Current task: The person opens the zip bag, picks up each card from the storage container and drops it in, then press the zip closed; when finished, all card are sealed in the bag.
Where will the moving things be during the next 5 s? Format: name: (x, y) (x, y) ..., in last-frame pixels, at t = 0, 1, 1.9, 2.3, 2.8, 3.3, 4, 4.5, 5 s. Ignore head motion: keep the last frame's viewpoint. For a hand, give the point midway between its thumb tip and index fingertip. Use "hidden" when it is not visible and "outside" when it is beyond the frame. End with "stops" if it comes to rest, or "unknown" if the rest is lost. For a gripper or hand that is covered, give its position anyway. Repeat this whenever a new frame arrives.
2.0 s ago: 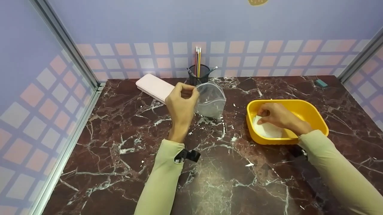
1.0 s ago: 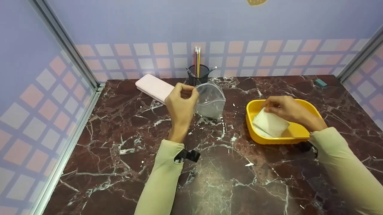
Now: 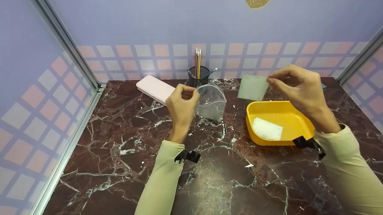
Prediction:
white square card: (253, 88) (215, 84) (210, 102) (210, 109) hidden hidden hidden hidden hidden
right hand: (269, 79) (230, 76) (220, 92) (222, 93) (236, 93) (252, 104) (257, 117) stops

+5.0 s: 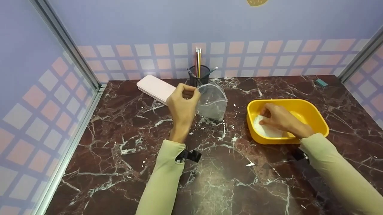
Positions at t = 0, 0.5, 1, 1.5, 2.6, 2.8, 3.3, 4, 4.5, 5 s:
white square card: (267, 128) (269, 125) (267, 112) (263, 99) (230, 79) (226, 79) (219, 83) (213, 97) (211, 102) (212, 108)
right hand: (258, 116) (257, 111) (262, 97) (259, 85) (240, 70) (235, 71) (229, 75) (222, 87) (221, 91) (224, 91)

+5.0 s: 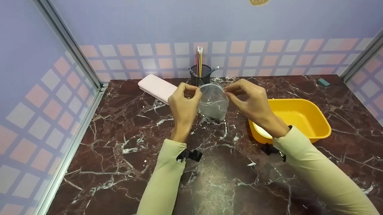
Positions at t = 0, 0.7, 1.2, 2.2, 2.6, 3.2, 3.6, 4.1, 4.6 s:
white square card: (262, 131) (262, 131) (262, 131) (262, 131) (262, 131) (262, 131) (268, 127) (270, 124) (273, 121)
right hand: (225, 90) (243, 95) (255, 104) (260, 119) (261, 118) (262, 118) (262, 117) (263, 114) (265, 108)

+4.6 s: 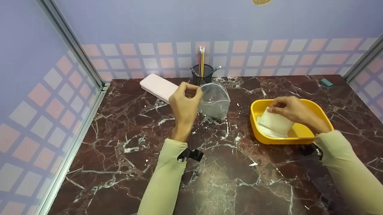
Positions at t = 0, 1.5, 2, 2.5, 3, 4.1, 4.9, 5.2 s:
white square card: (276, 121) (246, 80) (229, 76) (221, 81) (216, 86) (214, 105) hidden hidden
right hand: (267, 108) (263, 72) (247, 69) (238, 73) (230, 80) (225, 93) (244, 98) (252, 102)

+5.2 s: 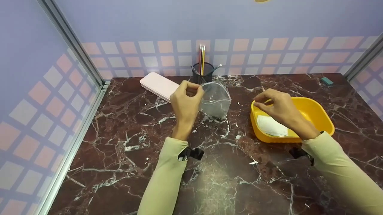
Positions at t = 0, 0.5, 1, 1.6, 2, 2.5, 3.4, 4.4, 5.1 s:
white square card: (272, 126) (272, 126) (272, 126) (272, 126) (272, 126) (273, 124) (265, 103) (242, 83) (224, 78)
right hand: (252, 101) (258, 108) (259, 115) (260, 117) (261, 116) (264, 109) (270, 89) (259, 74) (245, 71)

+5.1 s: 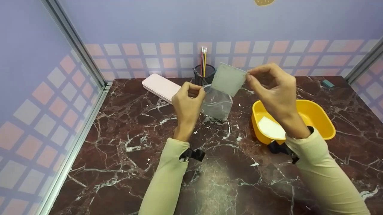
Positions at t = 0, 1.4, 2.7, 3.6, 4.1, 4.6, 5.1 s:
white square card: (229, 79) (216, 101) hidden hidden hidden hidden hidden
right hand: (247, 74) (228, 91) (253, 98) (264, 111) (263, 117) stops

